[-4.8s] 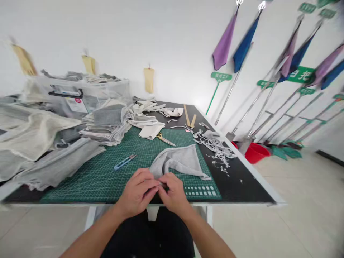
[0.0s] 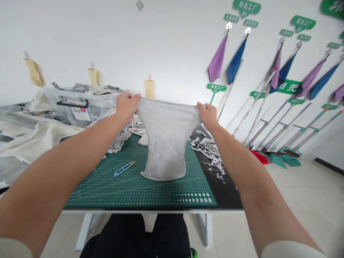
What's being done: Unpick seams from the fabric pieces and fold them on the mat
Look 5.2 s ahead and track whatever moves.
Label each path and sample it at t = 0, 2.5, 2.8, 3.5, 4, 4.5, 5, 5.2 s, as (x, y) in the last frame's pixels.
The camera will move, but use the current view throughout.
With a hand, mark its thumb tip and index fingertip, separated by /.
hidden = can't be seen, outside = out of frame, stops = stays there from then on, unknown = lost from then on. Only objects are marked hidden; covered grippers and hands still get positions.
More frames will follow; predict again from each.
light gray fabric piece: (167, 138) (167, 181) (167, 184) (168, 187) (166, 191) (168, 188) (166, 189) (167, 186)
left hand: (140, 94)/(135, 99) (139, 189)/(137, 189) (135, 202)/(137, 204) unknown
right hand: (198, 101)/(204, 110) (194, 195)/(195, 197) (197, 203)/(199, 205) (192, 204)/(191, 196) (171, 183)/(174, 168) (184, 170)/(182, 165) (187, 170)/(186, 169) (187, 167)/(188, 166)

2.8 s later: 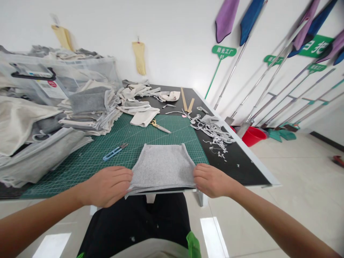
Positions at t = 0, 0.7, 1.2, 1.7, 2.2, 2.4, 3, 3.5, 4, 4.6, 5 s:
light gray fabric piece: (163, 167) (163, 171) (163, 172) (165, 170) (163, 171) (163, 168) (161, 160) (164, 160) (156, 135) (158, 169) (158, 159)
right hand: (197, 185)/(199, 187) (192, 188)/(190, 179) (167, 165)/(172, 149) (183, 150)/(181, 145) (185, 150)/(184, 150) (186, 147)/(187, 146) (186, 140)/(187, 139) (190, 139)/(191, 138) (189, 124)/(190, 124) (199, 180)/(191, 179) (189, 151)/(187, 151)

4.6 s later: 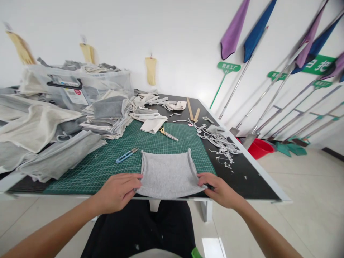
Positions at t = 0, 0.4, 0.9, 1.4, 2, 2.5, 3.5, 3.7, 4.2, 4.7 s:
light gray fabric piece: (168, 174) (168, 164) (167, 156) (166, 156) (166, 155) (167, 155) (158, 147) (123, 134) (58, 146) (68, 144)
left hand: (132, 187)/(140, 188) (140, 160)/(140, 160) (144, 147)/(143, 146) (163, 163)/(165, 152) (158, 157)/(154, 150) (154, 154)/(151, 152) (133, 149)/(134, 149) (89, 138)/(95, 138) (32, 155)/(35, 159) (59, 157)/(59, 149)
right hand: (207, 188)/(200, 187) (197, 159)/(195, 159) (188, 150)/(190, 148) (168, 163)/(170, 152) (176, 153)/(180, 145) (196, 148)/(195, 150) (176, 139)/(179, 142) (150, 123)/(152, 124) (86, 125)/(88, 125) (88, 129)/(88, 127)

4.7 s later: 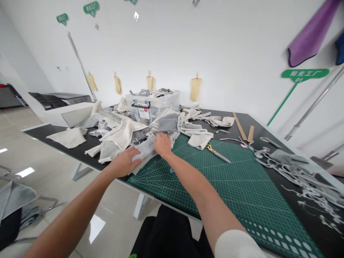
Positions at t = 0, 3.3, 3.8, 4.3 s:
light gray fabric piece: (144, 150) (139, 137) (142, 134) (147, 137)
stack of folded gray fabric strips: (143, 156) (140, 140) (142, 136) (146, 139)
left hand: (141, 159)/(139, 152) (137, 117)/(137, 115) (143, 124)/(144, 120) (146, 136)/(149, 130)
right hand: (156, 140)/(155, 138) (143, 144)/(143, 144) (147, 144)/(146, 145) (152, 141)/(149, 142)

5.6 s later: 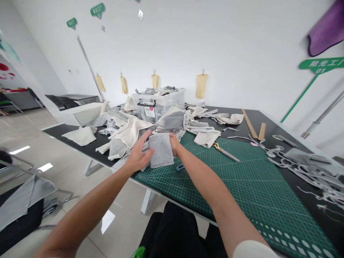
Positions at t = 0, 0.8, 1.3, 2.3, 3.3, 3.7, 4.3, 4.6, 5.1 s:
light gray fabric piece: (161, 150) (146, 142) (148, 148) (142, 149) stops
stack of folded gray fabric strips: (161, 151) (146, 145) (147, 151) (142, 153) stops
off-white fabric piece: (206, 138) (206, 138) (206, 138) (206, 138) (213, 137) (216, 143) (216, 143) (211, 136) (222, 127)
bunch of pale gray fabric pieces: (198, 128) (198, 128) (198, 128) (198, 128) (204, 128) (206, 131) (206, 131) (202, 130) (200, 130)
right hand: (159, 135)/(156, 137) (144, 144)/(145, 143) (140, 153)/(139, 158) (187, 162)/(190, 170) (206, 163)/(208, 167) (214, 156)/(217, 155) (211, 158)/(208, 156) (223, 141)/(220, 141) (235, 109)/(230, 111)

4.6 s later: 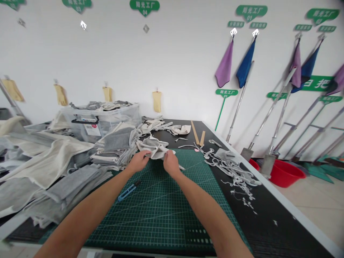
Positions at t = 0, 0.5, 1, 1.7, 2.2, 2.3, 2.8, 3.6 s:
off-white fabric piece: (158, 150) (164, 141) (181, 130) (244, 160) (221, 186) (217, 191) (208, 211) (197, 240)
left hand: (150, 157)/(153, 153) (157, 154)/(158, 148) (155, 161)/(157, 159) (159, 150)/(158, 141) (162, 152)/(164, 151) (164, 153)/(167, 152) (183, 167)/(186, 163) (173, 239)/(181, 238)
right hand: (167, 154)/(165, 154) (169, 125)/(167, 126) (199, 98)/(195, 98) (282, 134)/(280, 132) (238, 155)/(236, 158) (230, 159)/(229, 162) (201, 175)/(199, 179) outside/(212, 234)

